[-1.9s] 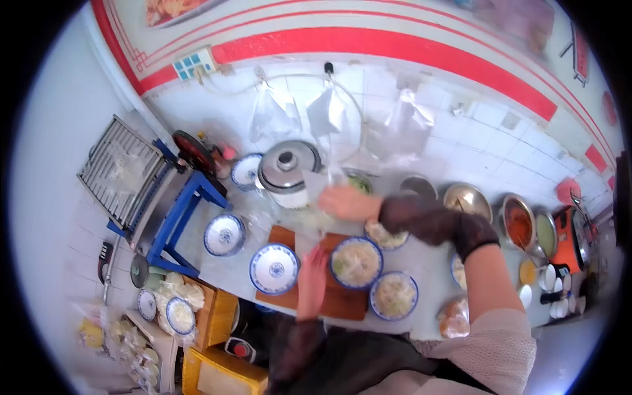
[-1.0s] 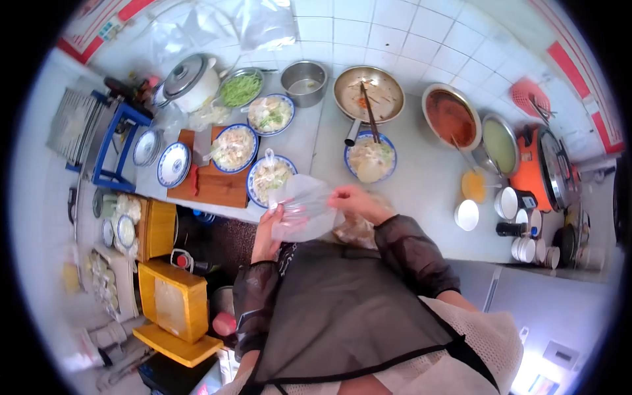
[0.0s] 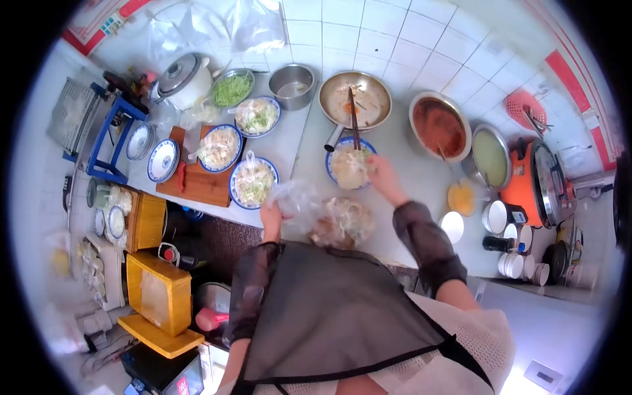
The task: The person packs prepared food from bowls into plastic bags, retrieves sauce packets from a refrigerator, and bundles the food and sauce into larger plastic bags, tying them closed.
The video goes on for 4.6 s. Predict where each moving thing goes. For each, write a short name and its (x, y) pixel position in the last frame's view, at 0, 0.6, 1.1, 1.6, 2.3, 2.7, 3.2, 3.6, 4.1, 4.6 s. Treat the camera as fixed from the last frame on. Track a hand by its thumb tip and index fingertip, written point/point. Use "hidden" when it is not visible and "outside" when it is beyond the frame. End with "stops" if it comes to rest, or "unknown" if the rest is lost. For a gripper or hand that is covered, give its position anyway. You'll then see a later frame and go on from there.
small clear plastic bag: (296, 204) (302, 173) (301, 185) (293, 184) (316, 187) (313, 187) (305, 177) stops
bagged portion of noodles: (350, 166) (337, 196) (302, 182) (297, 182) (316, 187) stops
blue and white bowl: (352, 163) (352, 163) (352, 163) (352, 163) (352, 163) (373, 172) (171, 161) (162, 158) (167, 148) (165, 144)
blue and white bowl: (254, 183) (254, 183) (254, 183) (254, 183) (254, 183) (254, 183) (254, 183) (254, 183) (274, 157) (251, 140)
bagged portion of noodles: (254, 182) (254, 182) (254, 182) (254, 182) (254, 182) (254, 182) (254, 182) (254, 182) (274, 156) (251, 139)
left hand: (277, 201)/(277, 195) (304, 182)/(307, 179) (285, 198)/(285, 199) (270, 198)/(273, 198) (280, 172)/(282, 169) (289, 175)/(281, 164) (156, 173)/(153, 170) (154, 167)/(140, 165) (157, 155)/(158, 155) (167, 129)/(163, 122)
right hand: (366, 172)/(364, 165) (354, 176)/(350, 174) (311, 169)/(312, 157) (298, 161)/(300, 154) (343, 173)/(340, 161) (393, 183)/(393, 180) (206, 149)/(206, 147) (258, 158)/(264, 154) (271, 181)/(276, 178) (250, 26)/(245, 22)

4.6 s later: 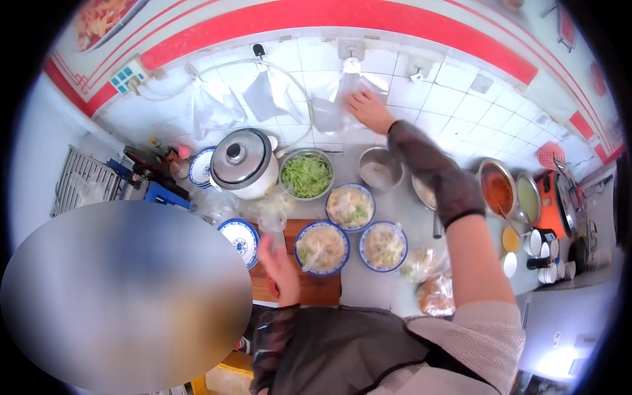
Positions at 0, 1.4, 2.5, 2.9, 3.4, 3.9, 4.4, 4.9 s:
bagged portion of noodles: (321, 248) (321, 248) (317, 251) (359, 251) (371, 266) (379, 276) (379, 276) (384, 281)
bagged portion of noodles: (350, 206) (350, 206) (350, 206) (350, 206) (350, 206) (344, 206) (354, 279) (355, 290)
large clear plastic bag: (348, 104) (304, 294) (301, 292) (369, 284) (359, 291) (372, 282) (366, 280) (368, 286)
left hand: (282, 248)/(269, 237) (296, 303)/(298, 304) (285, 304)/(290, 302) (352, 288)/(357, 285) (345, 287)/(343, 285) (344, 289)/(342, 291) (335, 285)/(336, 283) (342, 308)/(340, 307)
right hand: (358, 113)/(352, 107) (312, 312)/(318, 311) (321, 256)/(318, 247) (382, 263)/(386, 258) (346, 262)/(345, 248) (354, 199)/(352, 191) (369, 293)/(368, 286) (406, 272)/(410, 266)

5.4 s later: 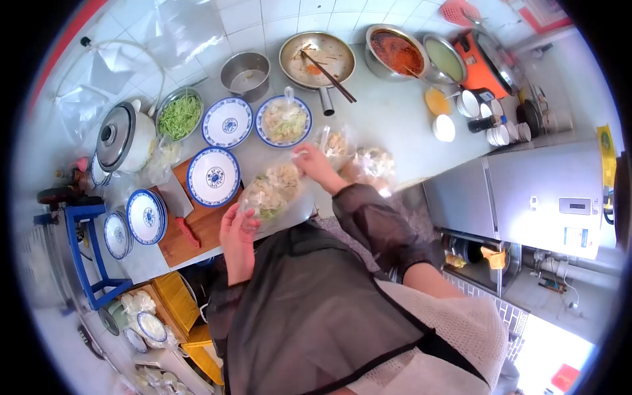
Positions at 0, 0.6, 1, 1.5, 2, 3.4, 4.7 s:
small clear plastic bag: (334, 146) (334, 146) (334, 146) (334, 146) (334, 146) (399, 120) (382, 125)
bagged portion of noodles: (334, 147) (334, 147) (334, 147) (334, 147) (334, 147) (398, 122) (382, 123)
bagged portion of noodles: (283, 181) (283, 185) (295, 174) stops
plastic bag of reddish-brown food: (369, 170) (369, 170) (369, 170) (369, 170) (378, 169) (388, 167) (372, 169)
left hand: (239, 215)/(238, 207) (256, 208)/(256, 200) (245, 202)/(243, 191) (275, 226)/(257, 216) (379, 194)/(373, 178) (350, 183)/(346, 174) (374, 190)/(340, 182)
right hand: (298, 160)/(296, 155) (291, 179)/(287, 173) (303, 159)/(296, 149) (398, 153)/(388, 141) (393, 174)/(385, 158) (426, 117)/(423, 110) (391, 167)/(388, 147)

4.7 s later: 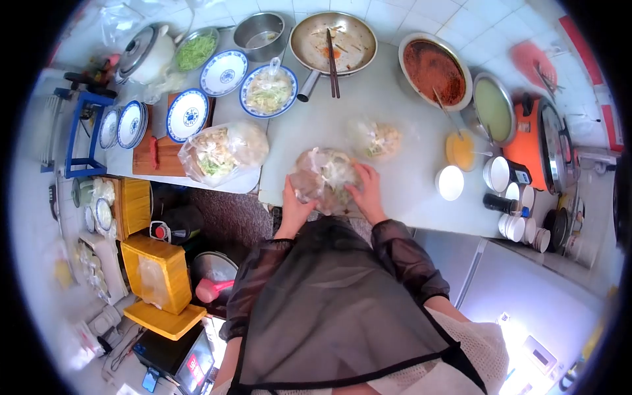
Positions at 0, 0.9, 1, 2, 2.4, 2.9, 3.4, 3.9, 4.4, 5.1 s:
blue and white bowl: (188, 116) (188, 116) (188, 116) (188, 116) (185, 116) (158, 137) (124, 120) (127, 126) stops
blue and white bowl: (224, 73) (224, 73) (224, 73) (224, 73) (220, 73) (156, 130) (125, 116) (127, 123) stops
large clear plastic bag: (224, 152) (224, 152) (224, 152) (210, 155) (221, 153) (221, 153) (221, 153) (221, 153) (221, 153) hidden
plastic bag of reddish-brown food: (326, 180) (308, 188) (309, 186) (318, 171) stops
left hand: (318, 203)/(288, 176) (307, 217)/(273, 203) (303, 215)/(268, 202) (212, 183)/(179, 172) (182, 136)/(185, 131) (157, 157)/(157, 151) (127, 137)/(123, 137) (177, 143)/(177, 145) (127, 185)/(131, 187) (102, 276)/(101, 278)
right hand: (349, 189)/(356, 166) (313, 202)/(307, 187) (310, 202)/(304, 187) (205, 130)/(214, 121) (218, 97)/(216, 98) (169, 120)/(173, 122) (170, 65)/(173, 63) (171, 55)/(171, 52) (85, 173)/(85, 171) (87, 276)/(85, 273)

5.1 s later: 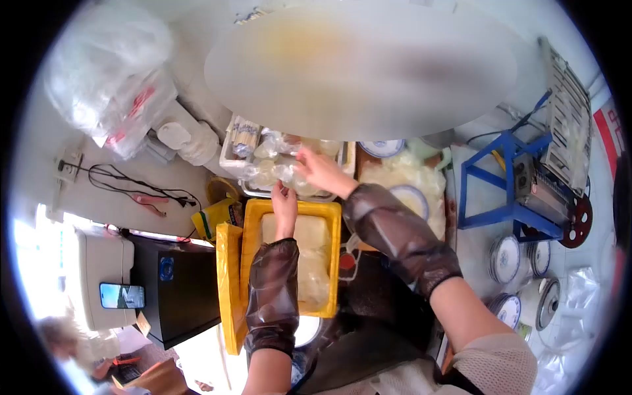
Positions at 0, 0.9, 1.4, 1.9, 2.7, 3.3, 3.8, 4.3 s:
bunch of sauce packets: (288, 168) outside outside outside outside outside outside outside
left hand: (290, 190)/(282, 179) outside outside outside outside outside unknown
right hand: (298, 169)/(302, 160) outside outside outside outside outside outside outside

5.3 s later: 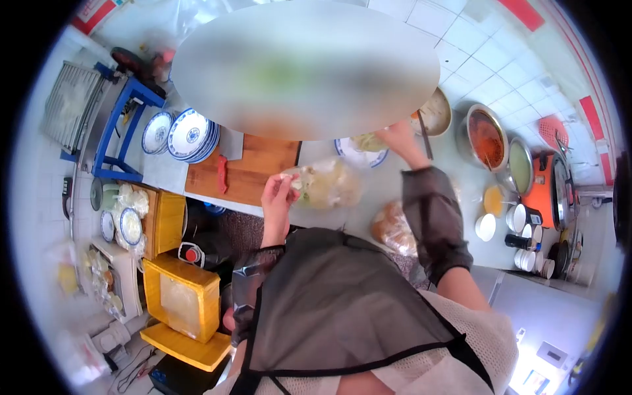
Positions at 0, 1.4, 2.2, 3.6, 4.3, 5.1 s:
bagged portion of noodles: (369, 141) (310, 177) (304, 166) (301, 180) (253, 159) (213, 181)
small clear plastic bag: hidden hidden (256, 18) (238, 171) (254, 159) (200, 185)
left hand: (287, 179)/(288, 179) (287, 172)/(288, 174) (249, 147)/(244, 145) (227, 169)/(230, 164) (245, 164)/(248, 161) (191, 212)/(188, 207)
right hand: (377, 132)/(381, 127) (336, 154)/(340, 149) (252, 17)/(250, 14) (306, 176)/(300, 165) (257, 143)/(251, 138) (166, 178)/(165, 175)

